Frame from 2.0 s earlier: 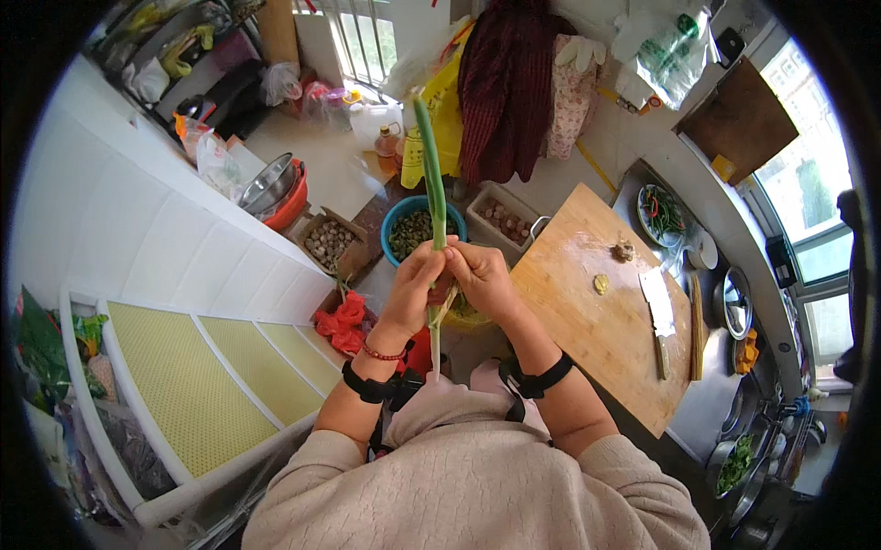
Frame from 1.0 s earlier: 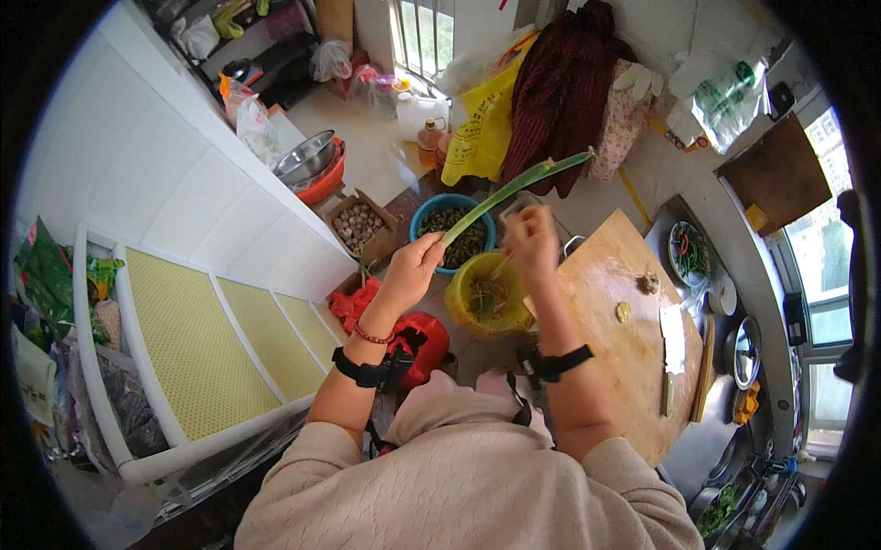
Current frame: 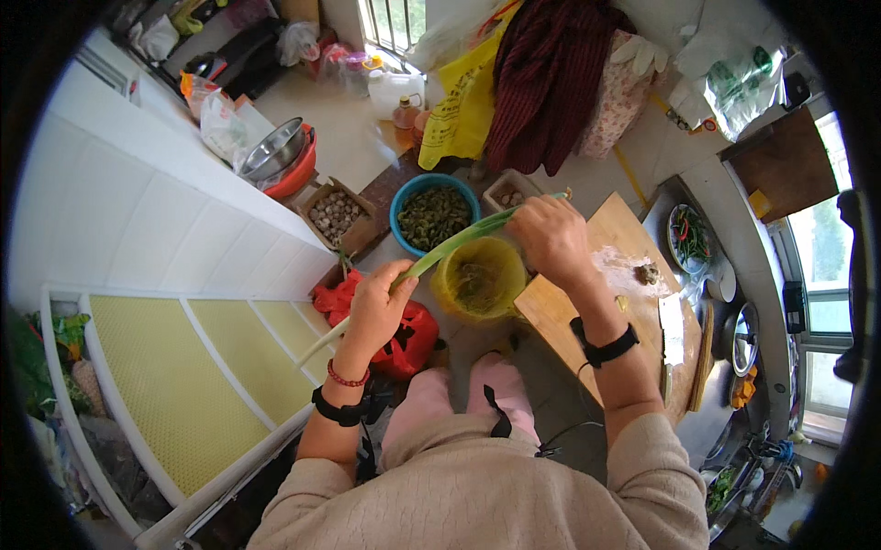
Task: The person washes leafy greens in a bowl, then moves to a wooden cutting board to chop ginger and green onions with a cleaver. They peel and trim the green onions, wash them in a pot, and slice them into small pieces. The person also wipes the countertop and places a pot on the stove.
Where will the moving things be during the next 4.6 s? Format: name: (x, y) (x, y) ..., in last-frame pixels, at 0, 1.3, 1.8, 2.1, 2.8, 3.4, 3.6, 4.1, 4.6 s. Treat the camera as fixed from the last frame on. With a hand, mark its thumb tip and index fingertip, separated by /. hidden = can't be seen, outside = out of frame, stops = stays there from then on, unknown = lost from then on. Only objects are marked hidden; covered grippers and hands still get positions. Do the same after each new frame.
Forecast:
green onion: (461, 238) (460, 252) (630, 372) (637, 447) (700, 517) (730, 540) (744, 525) (749, 523) (725, 504)
white green onion stalk piece: hidden hidden hidden (606, 397) (724, 306) (692, 291) stops
left hand: (412, 282)/(408, 270) (438, 266)/(451, 247) (555, 339)/(555, 334) (618, 440)/(625, 437) (721, 344)/(722, 341) (728, 492)/(740, 483) (731, 527)/(734, 523) (746, 527)/(744, 528) (722, 501)/(721, 499)
right hand: (529, 220)/(535, 214) (482, 271)/(485, 243) (563, 348)/(576, 346) (625, 451)/(628, 446) (700, 511)/(692, 514) (745, 548)/(746, 541) (763, 528)/(765, 517) (751, 529)/(748, 519) (715, 509)/(718, 506)

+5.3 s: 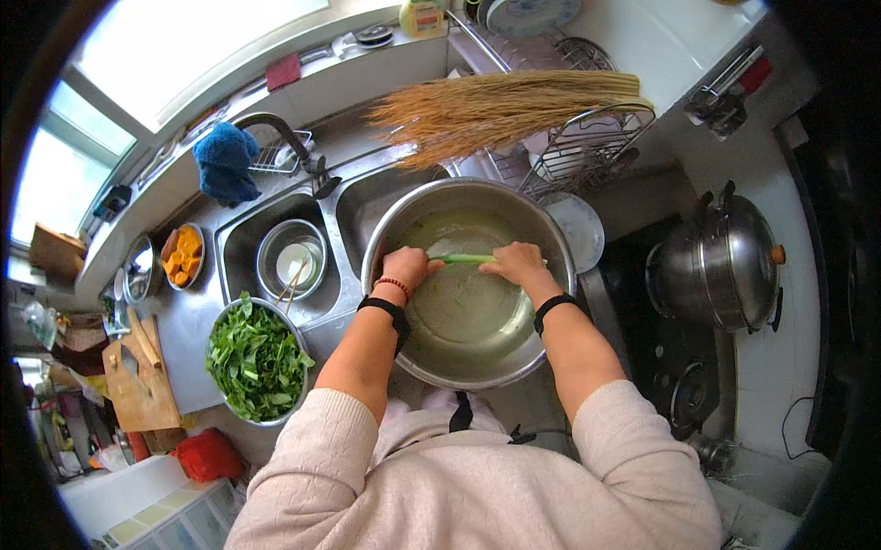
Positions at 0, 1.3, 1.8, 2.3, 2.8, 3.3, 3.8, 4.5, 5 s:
green onion: (463, 258) (461, 248) (463, 243) (460, 241) (452, 229) (282, 151) (227, 210) (90, 422) (109, 425)
left hand: (444, 265)/(419, 271) (436, 253)/(431, 248) (435, 245)/(432, 246) (474, 252)/(463, 247) (462, 243)/(458, 235) (246, 196)/(243, 171) (125, 310)/(123, 297) (97, 421)/(92, 416) (113, 431)/(113, 431)
right hand: (483, 265)/(501, 261) (477, 250)/(486, 244) (501, 254)/(493, 238) (473, 223)/(471, 202) (480, 206)/(475, 190) (405, 88)/(393, 81) (237, 198)/(240, 192) (90, 399)/(92, 394) (102, 414)/(104, 410)

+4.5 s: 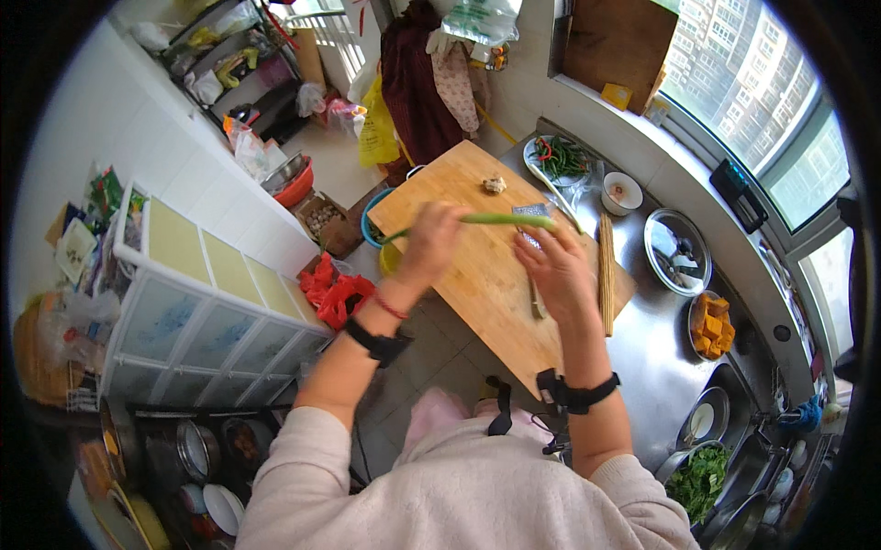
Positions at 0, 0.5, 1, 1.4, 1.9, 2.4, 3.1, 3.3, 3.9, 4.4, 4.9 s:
green onion: (471, 219) (359, 181) (431, 199) (441, 216) (434, 216) (450, 215) (439, 224) (437, 222) (434, 229) stops
cleaver with wooden handle: (531, 227) (531, 227) (545, 248) (531, 245) (445, 220) (489, 217) (450, 230) (455, 230) (467, 228) (471, 229) (461, 224)
left hand: (460, 224)/(468, 210) (349, 190)/(349, 188) (432, 210)/(436, 204) (437, 229)/(441, 218) (421, 220)/(426, 213) (444, 225)/(449, 216) (429, 236)/(439, 232) (431, 236)/(437, 230) (439, 226)/(439, 225) (417, 202)/(418, 203) (394, 194)/(396, 185)
right hand: (541, 227)/(533, 217) (382, 170)/(389, 172) (530, 297)/(557, 285) (525, 287)/(547, 282) (455, 255)/(463, 263) (483, 262)/(489, 265) (461, 266)/(470, 274) (462, 265)/(471, 274) (469, 266)/(479, 271) (470, 267)/(480, 271) (468, 261)/(478, 264)

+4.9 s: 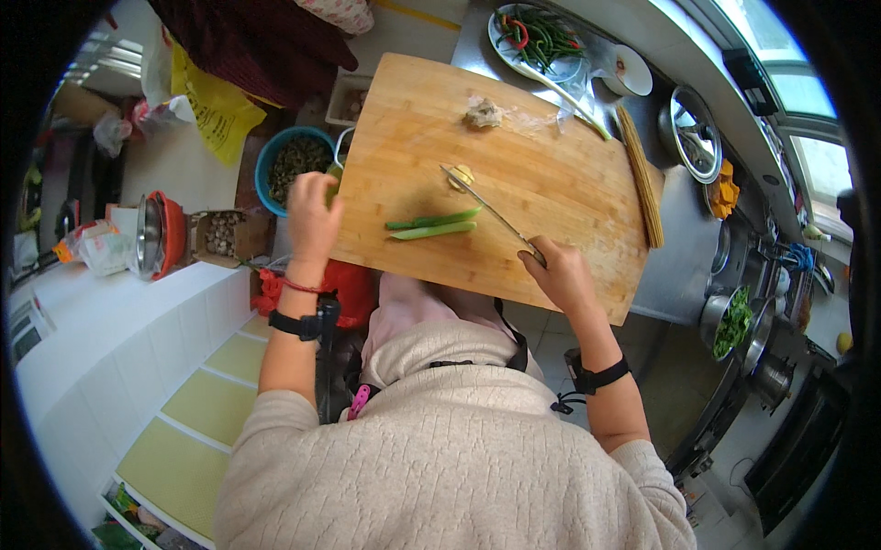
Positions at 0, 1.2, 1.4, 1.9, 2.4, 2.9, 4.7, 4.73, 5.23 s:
green onion: (432, 224) (454, 215) (458, 216) (457, 215) (454, 212) stops
cleaver with wooden handle: (487, 209) (468, 210) (482, 220) (477, 221) (464, 212) (455, 213) (430, 198) stops
left hand: (337, 200)/(332, 188) (446, 229)/(454, 216) (446, 228)/(454, 216) (447, 229)/(452, 220) (441, 227)/(449, 218) (438, 225)/(445, 218) (420, 222)/(427, 215) stops
right hand: (523, 255)/(534, 250) (505, 246)/(516, 248) (522, 258)/(533, 259) (517, 261)/(528, 263) (497, 251)/(508, 254) (492, 246)/(504, 249) (462, 236)/(474, 236) (466, 236)/(477, 236) (470, 235)/(481, 233)

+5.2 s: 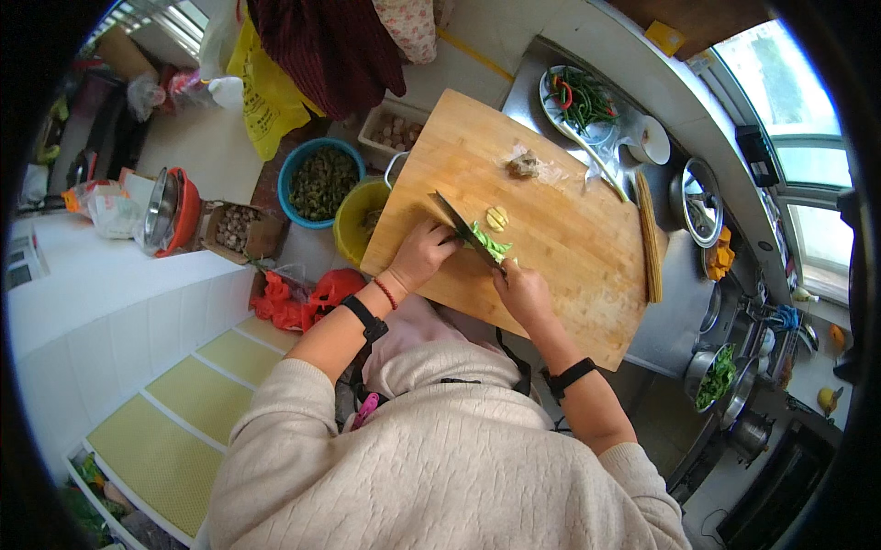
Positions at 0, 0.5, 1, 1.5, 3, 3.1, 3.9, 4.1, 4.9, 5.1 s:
green onion: (486, 243) (480, 239) (480, 239) (483, 238) (505, 250) (512, 252) (488, 232) (491, 261) stops
cleaver with wooden handle: (468, 231) (464, 234) (459, 237) (472, 248) (490, 279) (490, 274) (553, 234) (587, 244) hidden hidden
left hand: (452, 248)/(459, 242) (444, 247)/(452, 240) (437, 245)/(446, 239) (435, 248)/(443, 243) (485, 248)/(492, 239) (488, 243)/(494, 235) (488, 261)/(499, 257) (531, 241)/(541, 234) (666, 462)/(667, 461) (666, 491)/(666, 489)
right hand: (496, 272)/(505, 271) (492, 274)/(503, 275) (489, 279)/(500, 280) (502, 287)/(512, 290) (544, 293)/(554, 286) (541, 298)/(553, 290) (570, 286)/(581, 280) (622, 330)/(624, 320) (656, 509)/(656, 504) (658, 539)/(659, 535)

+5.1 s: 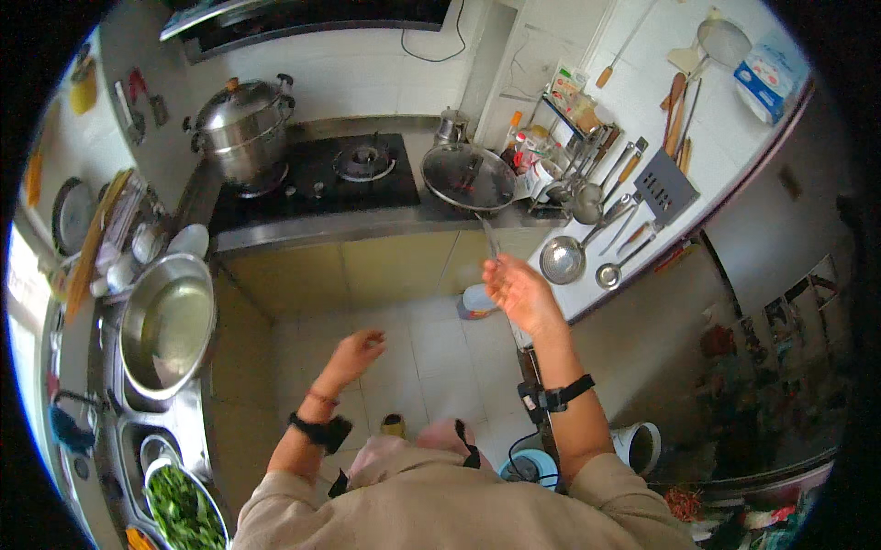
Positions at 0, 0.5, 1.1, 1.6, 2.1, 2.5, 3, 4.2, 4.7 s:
glass pan lid with black handle: (468, 176) (469, 175) (436, 155) (181, 498) outside outside outside hidden hidden
left hand: (383, 350)/(381, 338) (359, 311)/(355, 307) (343, 425)/(339, 425) outside outside outside outside (336, 347)/(331, 341) (394, 329)/(391, 326)
right hand: (506, 265)/(496, 260) (488, 167)/(472, 175) (484, 145)/(476, 146) (204, 448)/(199, 455) outside outside (268, 542)/(267, 530) (449, 209)/(459, 187) (320, 177)/(316, 170)

